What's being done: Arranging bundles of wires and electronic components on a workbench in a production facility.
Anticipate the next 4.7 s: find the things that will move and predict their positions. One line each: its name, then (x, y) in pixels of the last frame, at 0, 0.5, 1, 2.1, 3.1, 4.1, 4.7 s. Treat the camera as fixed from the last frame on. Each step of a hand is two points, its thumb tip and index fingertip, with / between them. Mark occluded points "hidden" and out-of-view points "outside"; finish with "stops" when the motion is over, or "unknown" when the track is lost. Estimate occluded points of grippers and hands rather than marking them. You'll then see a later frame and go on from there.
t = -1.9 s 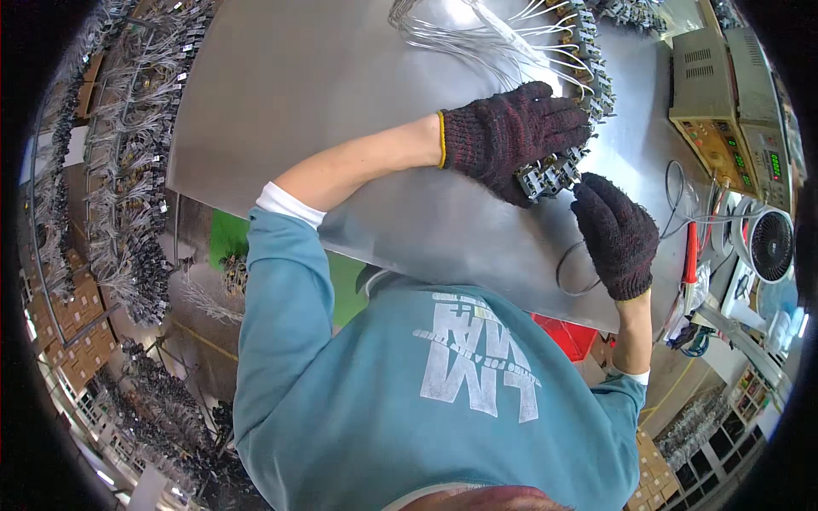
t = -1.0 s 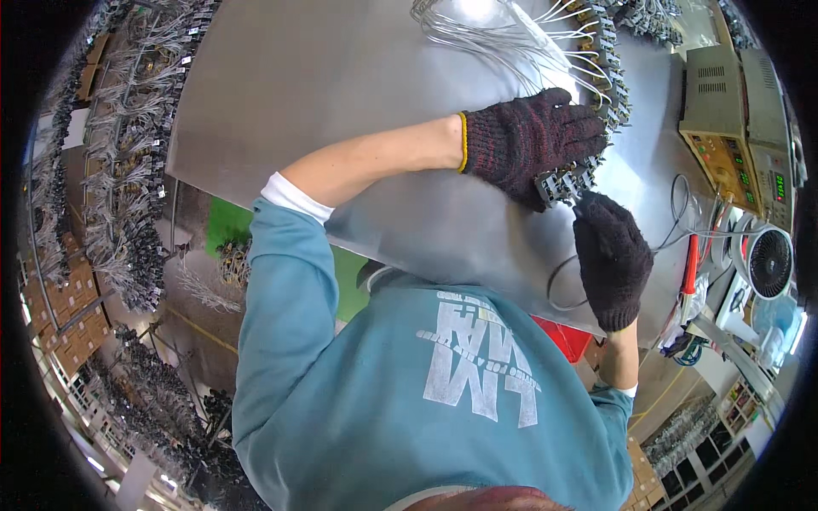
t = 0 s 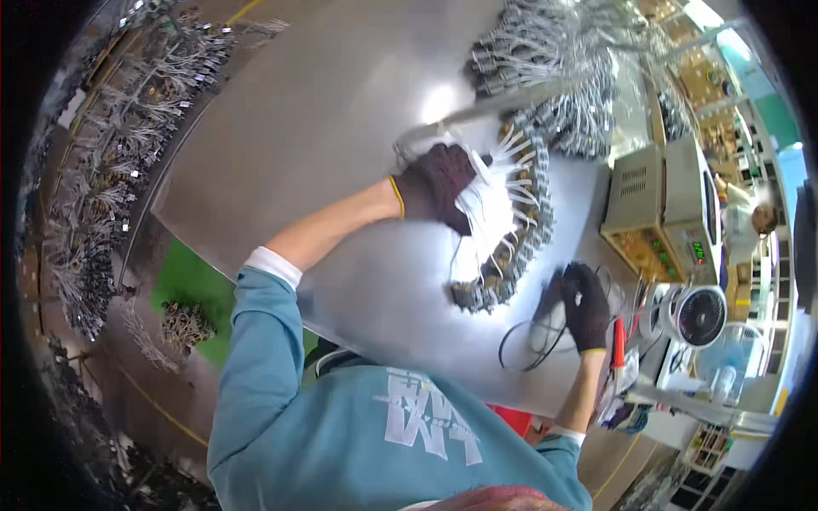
white wire bundle with a neat row of grey switches: (498, 217) (495, 266) (521, 202) (563, 101) (563, 101) hidden hidden
left hand: (458, 225)/(479, 165) (501, 216)/(504, 205) (483, 160)/(489, 154) (432, 173)/(432, 175) (277, 186)/(266, 177) (225, 261)/(221, 254) (160, 337)/(149, 346)
right hand: (569, 282)/(579, 265) (491, 245)/(506, 194) (522, 153)/(533, 142) (499, 148)/(512, 116) (369, 263)/(363, 222) (197, 187)/(184, 170) (156, 181)/(170, 168)

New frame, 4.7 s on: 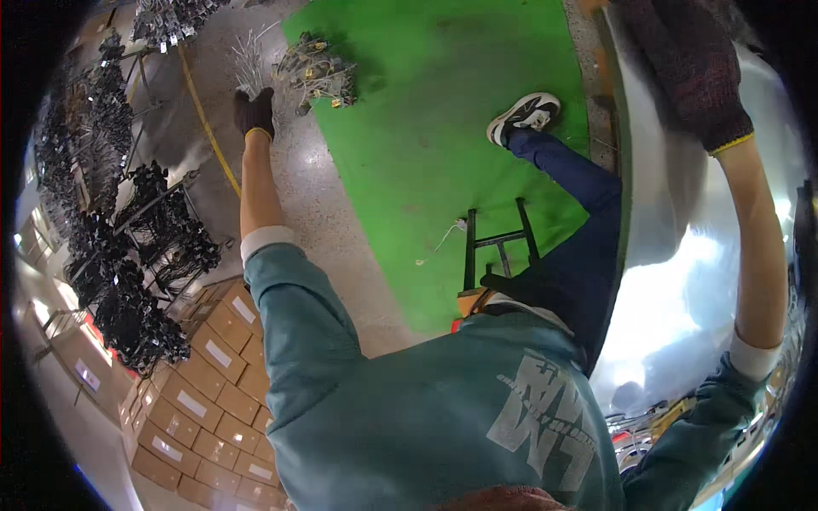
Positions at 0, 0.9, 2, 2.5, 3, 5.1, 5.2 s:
tangled white wire bundle with yellow and grey switches: (297, 72) (305, 68) (449, 143) (441, 149) (433, 146) (435, 189) (421, 208)
left hand: (273, 88)/(246, 88) (290, 87)/(262, 64) (429, 133)/(423, 135) (443, 184)/(416, 169) (445, 206)/(416, 190) (434, 211)/(441, 194) (409, 224)/(412, 208)
right hand: outside/(650, 10) outside outside/(611, 20) unknown

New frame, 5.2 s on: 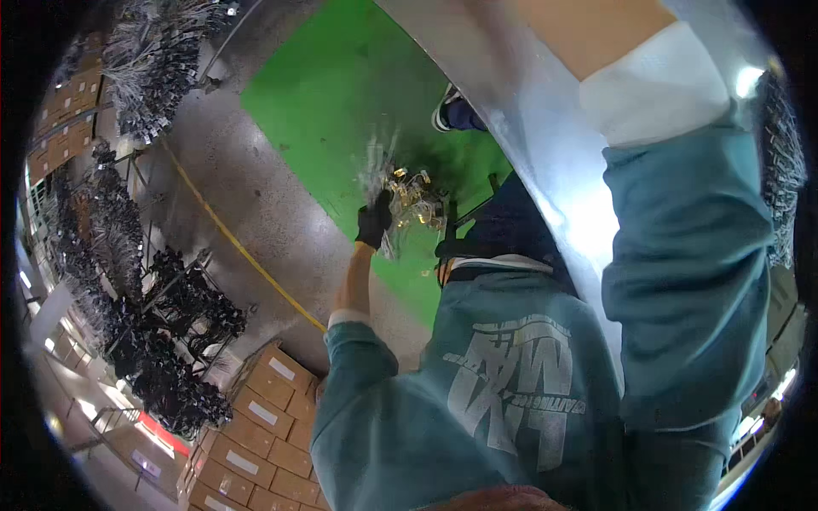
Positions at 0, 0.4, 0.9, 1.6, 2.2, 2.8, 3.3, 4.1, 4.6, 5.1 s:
tangled white wire bundle with yellow and grey switches: (400, 198) (372, 263) outside (760, 203) (762, 193) (763, 190) (770, 178) (758, 261) (769, 284) (769, 201)
left hand: (385, 210)/(386, 197) (287, 218)/(303, 241) unknown
right hand: outside (366, 34)/outside (399, 450)/(349, 497) unknown

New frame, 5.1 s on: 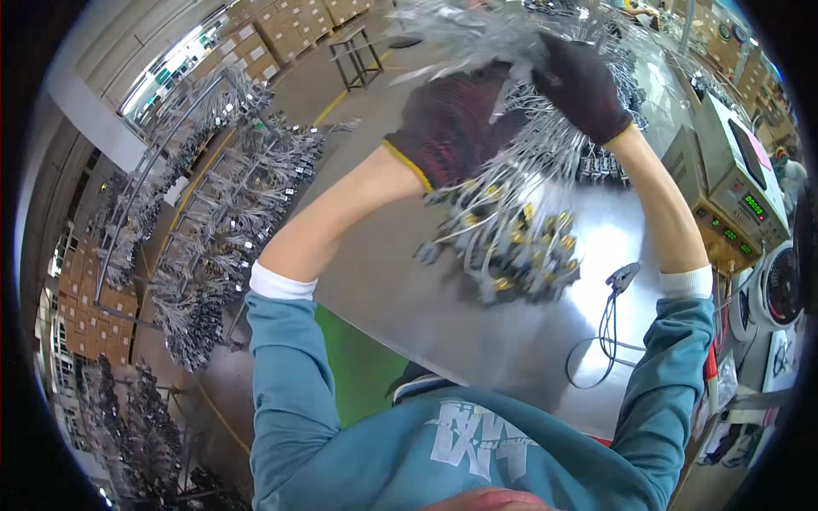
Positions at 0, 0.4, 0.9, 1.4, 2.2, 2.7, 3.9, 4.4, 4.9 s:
tangled white wire bundle with yellow and grey switches: (518, 179) (552, 146) (572, 131) (582, 129) stops
left hand: (521, 118)/(506, 64) (503, 221)/(502, 166) (538, 209)/(530, 169) (446, 263)/(462, 237) (354, 271)/(354, 246) (344, 259)/(331, 226) (393, 277)/(372, 241) (381, 286)/(368, 249) (372, 260)/(368, 240)
right hand: (536, 71)/(536, 27) (545, 141)/(557, 87) (543, 200)/(535, 176) (486, 295)/(472, 265) (379, 254)/(362, 233) (339, 246)/(323, 220) (379, 251)/(365, 234) (371, 261)/(359, 241) (367, 274)/(355, 248)

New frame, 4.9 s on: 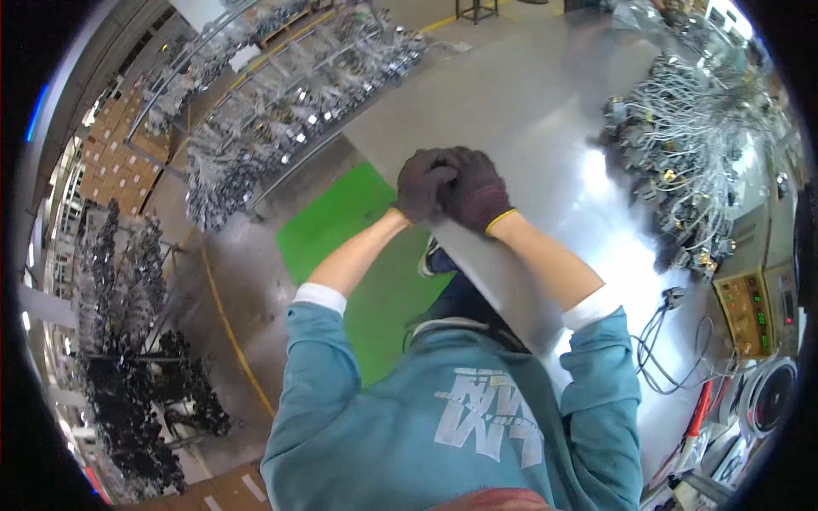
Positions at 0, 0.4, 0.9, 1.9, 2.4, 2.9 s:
left hand: (448, 179)/(452, 158) (447, 187)/(450, 163) (437, 195)/(444, 186) (442, 236)/(447, 232) (261, 199)/(261, 195) (222, 168)/(226, 155)
right hand: (440, 190)/(439, 160) (439, 172)/(440, 142) (437, 133)/(432, 121) (406, 103)/(395, 89) (438, 93)/(427, 82) (449, 114)/(444, 98)

